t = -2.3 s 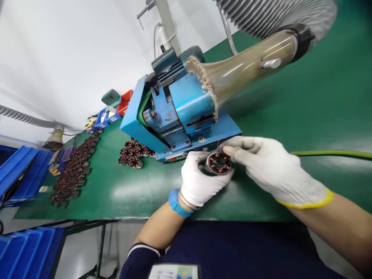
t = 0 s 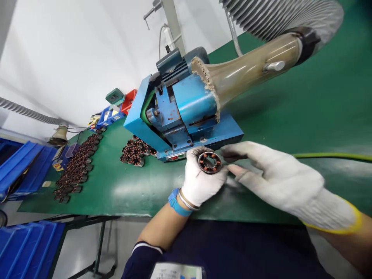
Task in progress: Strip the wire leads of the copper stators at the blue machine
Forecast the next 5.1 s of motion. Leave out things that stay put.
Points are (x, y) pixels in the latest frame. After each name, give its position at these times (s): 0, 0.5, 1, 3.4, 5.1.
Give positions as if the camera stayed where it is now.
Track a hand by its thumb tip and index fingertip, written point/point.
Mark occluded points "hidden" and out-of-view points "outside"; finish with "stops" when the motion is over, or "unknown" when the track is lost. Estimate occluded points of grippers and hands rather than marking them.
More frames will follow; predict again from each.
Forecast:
copper-wound stator: (210, 163) (211, 165) (207, 156) hidden hidden
copper-wound stator: hidden hidden hidden (187, 182) (202, 131)
left hand: (225, 167)/(206, 152) (227, 170)/(209, 154) (221, 159)/(201, 147) (188, 191)/(184, 185) (213, 131)/(199, 129)
right hand: (230, 163)/(222, 151) (242, 145)/(245, 143) (217, 145)/(220, 136) (211, 194)/(200, 171) (197, 136)/(209, 134)

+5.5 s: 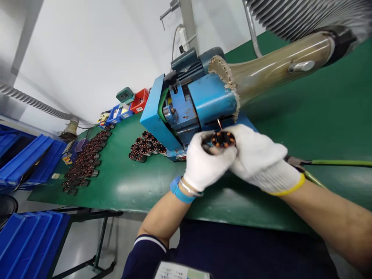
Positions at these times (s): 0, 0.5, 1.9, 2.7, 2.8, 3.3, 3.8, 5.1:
copper-wound stator: (223, 139) (221, 164) (221, 152) (216, 128) (216, 129) (217, 129) (221, 156) (214, 133)
left hand: (239, 148)/(217, 132) (230, 175)/(220, 145) (246, 157)/(216, 145) (227, 132)/(215, 127) (227, 132)/(215, 126) (235, 129)/(213, 129) (246, 156)/(213, 149) (228, 137)/(208, 133)

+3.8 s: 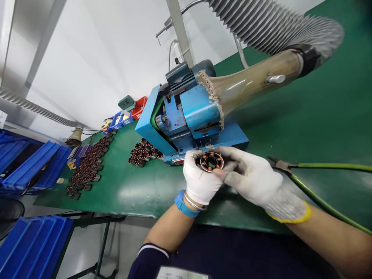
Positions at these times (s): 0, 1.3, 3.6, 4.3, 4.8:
copper-wound stator: (212, 161) (205, 140) hidden hidden hidden
copper-wound stator: hidden hidden (236, 192) (215, 140) (213, 135)
left hand: (234, 161)/(205, 155) (219, 143)/(200, 140) (232, 204)/(218, 156) (224, 146)/(217, 134) (220, 137)/(218, 136)
right hand: (210, 167)/(208, 150) (200, 138)/(202, 137) (232, 196)/(225, 171) (205, 143)/(213, 132) (206, 138)/(214, 130)

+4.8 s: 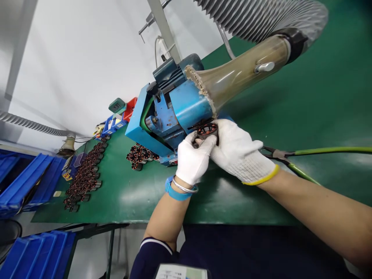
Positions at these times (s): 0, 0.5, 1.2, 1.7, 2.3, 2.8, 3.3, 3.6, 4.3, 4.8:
copper-wound stator: (207, 132) (211, 152) (204, 158) (209, 158) (206, 160) (213, 164) (204, 140) (199, 134) (203, 137) (212, 167)
left hand: (214, 133)/(212, 132) (230, 166)/(205, 141) (222, 173)/(201, 148) (226, 172)/(203, 150) (221, 168)/(200, 152) (229, 171)/(206, 153) unknown
right hand: (200, 136)/(208, 126) (210, 161)/(204, 142) (210, 159)/(218, 156) (214, 148)/(222, 145) (226, 131)/(235, 134) (242, 119)/(253, 126) (203, 148)/(201, 132) (200, 142)/(196, 132) (205, 149)/(201, 135) (229, 150)/(227, 155)

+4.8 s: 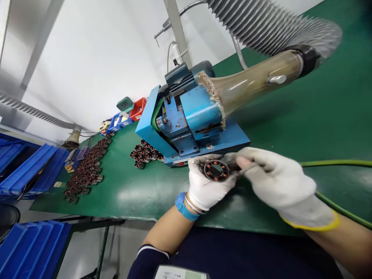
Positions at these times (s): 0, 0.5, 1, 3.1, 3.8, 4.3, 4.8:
copper-wound stator: (216, 170) (208, 149) (211, 139) hidden hidden hidden hidden
copper-wound stator: hidden hidden hidden (177, 178) (215, 136) (217, 137) (216, 170)
left hand: (241, 170)/(214, 159) (225, 154)/(201, 142) (226, 145)/(206, 135) (192, 186)/(178, 168) (220, 146)/(214, 133) (224, 152)/(214, 138) (227, 180)/(210, 157)

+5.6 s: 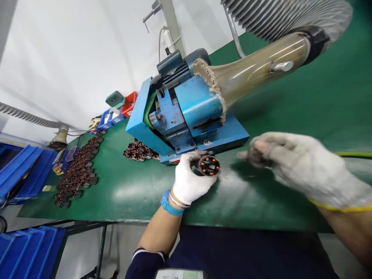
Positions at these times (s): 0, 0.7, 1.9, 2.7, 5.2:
copper-wound stator: (209, 166) (208, 150) (204, 133) (206, 158) (142, 184)
left hand: (219, 170)/(202, 154) (228, 158)/(201, 139) (226, 141)/(206, 133) (226, 160)/(201, 150) (154, 180)/(143, 177)

